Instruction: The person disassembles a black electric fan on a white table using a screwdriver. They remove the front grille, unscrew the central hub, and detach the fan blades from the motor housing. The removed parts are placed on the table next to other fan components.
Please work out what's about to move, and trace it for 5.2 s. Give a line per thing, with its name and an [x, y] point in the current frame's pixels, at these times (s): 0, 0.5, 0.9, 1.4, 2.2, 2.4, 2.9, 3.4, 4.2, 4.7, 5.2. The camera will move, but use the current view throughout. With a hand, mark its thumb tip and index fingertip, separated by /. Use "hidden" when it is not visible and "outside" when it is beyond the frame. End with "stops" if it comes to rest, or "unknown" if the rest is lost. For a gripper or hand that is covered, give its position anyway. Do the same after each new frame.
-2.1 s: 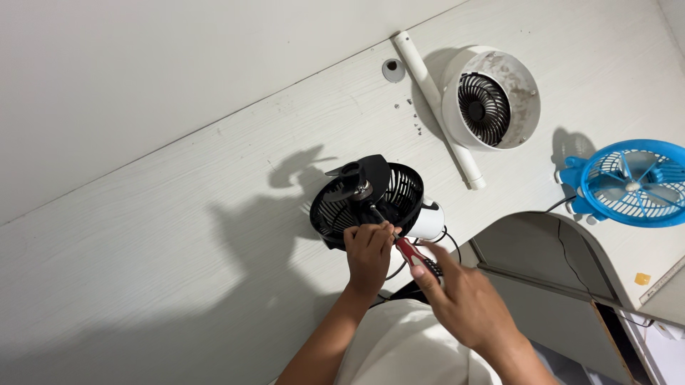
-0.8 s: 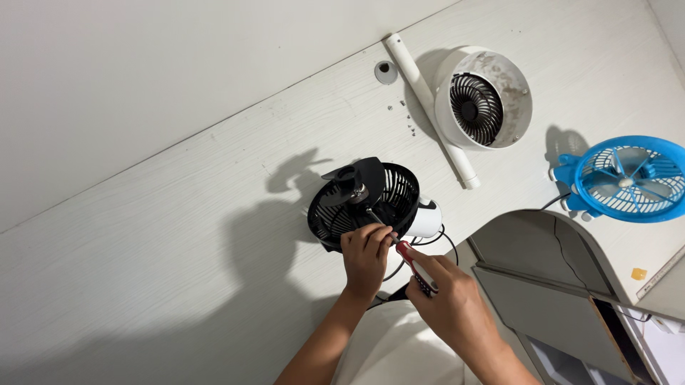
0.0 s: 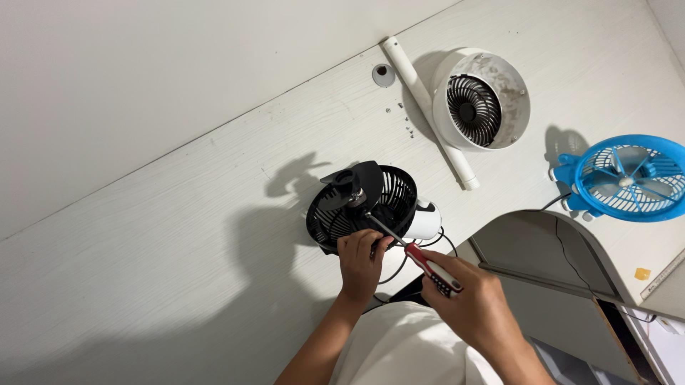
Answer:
black electric fan with white base: [362, 209] [363, 209] [358, 220] [364, 221] stops
screwdriver with stars-and-stripes handle: [414, 252] [435, 246] [417, 266] [371, 257] [355, 250] [355, 250] [355, 250] [356, 251] [378, 268] [431, 191] [427, 141]
small metal screw: hidden hidden hidden hidden hidden hidden hidden hidden [328, 240] [377, 167] [391, 128]
left hand: [392, 238]/[380, 235] [390, 241]/[377, 240] [378, 271]/[373, 264] [380, 278]/[380, 276] [371, 266]/[355, 276] [369, 267]/[354, 278] [369, 267]/[355, 275] [376, 268]/[354, 273] [378, 270]/[353, 270] [384, 275]/[353, 271] [385, 276]/[355, 270]
right hand: [426, 281]/[426, 252] [450, 269]/[454, 250] [430, 285]/[431, 261] [380, 286]/[375, 257] [355, 268]/[355, 243] [355, 269]/[355, 244] [355, 269]/[355, 243] [357, 275]/[358, 248] [400, 300]/[399, 266] [457, 207]/[456, 188] [441, 143]/[444, 135]

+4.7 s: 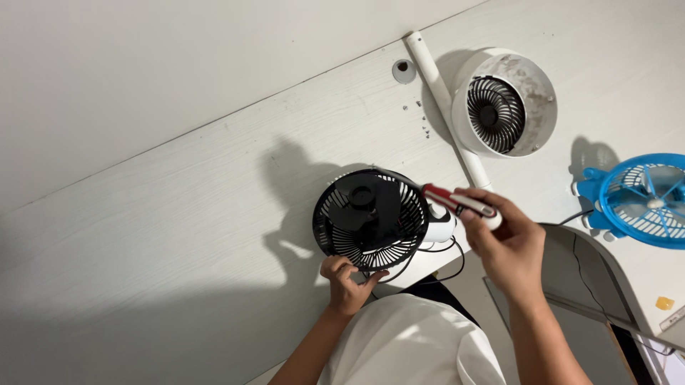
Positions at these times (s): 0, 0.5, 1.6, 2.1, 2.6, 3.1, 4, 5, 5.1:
black electric fan with white base: [371, 220] [373, 220] [376, 218] [376, 216] [366, 201] [336, 199] [338, 204] stops
screwdriver with stars-and-stripes handle: [438, 195] [442, 142] [439, 157] [457, 157] [458, 185] [423, 200] [404, 194] [410, 224] [410, 224]
small metal screw: [375, 168] [403, 127] [423, 123] [413, 133] stops
left hand: [387, 274]/[355, 268] [388, 276]/[358, 267] [388, 273]/[357, 260] [384, 269]/[356, 257] [347, 249]/[329, 233] [288, 227]/[282, 207] [321, 221]/[313, 217] stops
right hand: [464, 214]/[465, 194] [458, 145]/[461, 136] [446, 183]/[440, 171] [477, 166]/[482, 157] [474, 203]/[466, 193] [429, 226]/[436, 203] [402, 192]/[403, 184] [370, 187]/[370, 182] [369, 187]/[370, 182]

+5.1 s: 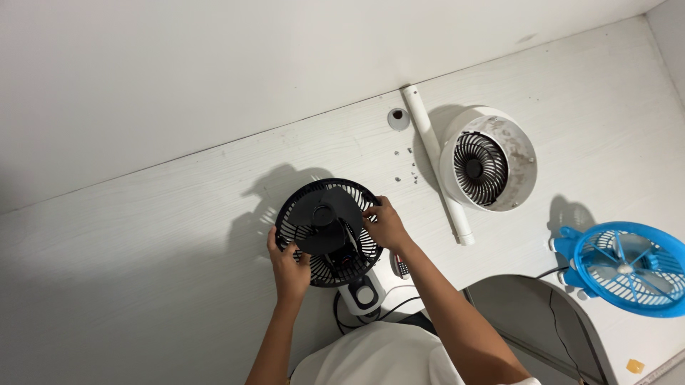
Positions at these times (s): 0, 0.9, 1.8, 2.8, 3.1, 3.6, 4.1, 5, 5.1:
black electric fan with white base: [331, 234] [333, 237] [345, 236] [340, 234] [344, 231] [359, 234] stops
screwdriver with stars-and-stripes handle: [398, 260] [398, 260] [398, 260] [398, 260] [407, 229] [453, 234] [453, 255] [411, 242] [410, 240]
left hand: [311, 248]/[305, 250] [310, 254]/[306, 246] [310, 250]/[297, 228] [327, 245]/[316, 220] [333, 247]/[321, 222] [355, 256]/[345, 228] [356, 252]/[351, 226] [358, 257]/[350, 228] [358, 259]/[350, 229]
right hand: [362, 220]/[364, 215] [366, 225]/[366, 219] [394, 241]/[396, 235] [393, 249]/[397, 239] [407, 259]/[423, 245] [469, 243]/[473, 240] [484, 261]/[491, 248] [412, 239]/[428, 227] [405, 238]/[423, 225]

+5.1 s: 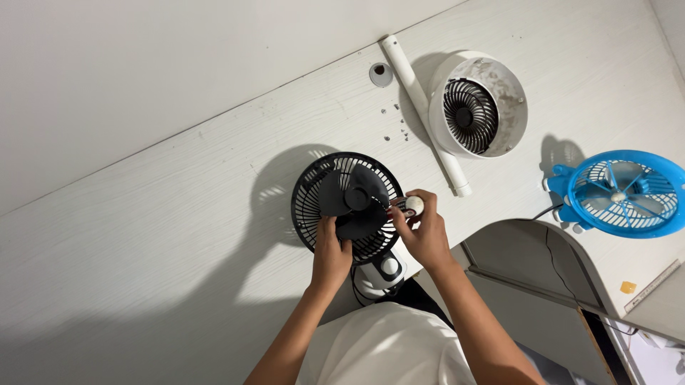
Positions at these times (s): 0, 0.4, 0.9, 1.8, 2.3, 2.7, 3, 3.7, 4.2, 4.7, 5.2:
left hand: [349, 236]/[336, 206] [339, 243]/[331, 213] [352, 228]/[356, 212] [401, 218]/[407, 202] [412, 217]/[403, 197] [406, 221]/[392, 204] [402, 218]/[406, 197] [396, 209]/[403, 190] [400, 201]/[389, 191] [354, 202]/[364, 195] [356, 203]/[367, 195]
right hand: [394, 208]/[410, 193] [388, 216]/[404, 200] [393, 225]/[387, 213] [383, 227]/[395, 197] [386, 214]/[397, 187] [379, 224]/[386, 194] [386, 220]/[396, 188] [386, 214]/[393, 186] [385, 216]/[399, 185] [384, 215]/[394, 186] [380, 217]/[392, 195]

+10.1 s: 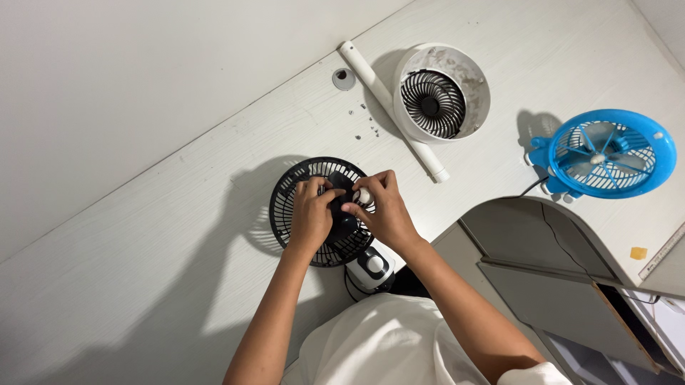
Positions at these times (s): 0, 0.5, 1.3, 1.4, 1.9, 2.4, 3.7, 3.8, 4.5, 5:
screwdriver with stars-and-stripes handle: [362, 197] [361, 195] [364, 195] [364, 196] [364, 197] [367, 197] [447, 177] [448, 176] [431, 184] [412, 183]
small metal screw: hidden hidden hidden hidden hidden hidden [376, 203] [377, 202] [379, 183] [383, 189]
left hand: [329, 203]/[341, 193] [329, 202]/[342, 193] [330, 203]/[342, 195] [330, 203]/[342, 195] [330, 203]/[341, 194] [329, 203]/[341, 195] [379, 207]/[382, 198] [378, 208]/[382, 197] [381, 185]/[377, 181] [384, 188]/[373, 174]
right hand: [344, 211]/[356, 187] [345, 210]/[360, 181] [353, 209]/[363, 180] [352, 210]/[361, 182] [354, 210]/[361, 183] [355, 210]/[365, 182] [473, 163]/[497, 140] [476, 164]/[500, 140] [408, 192]/[411, 187] [390, 192]/[395, 186]

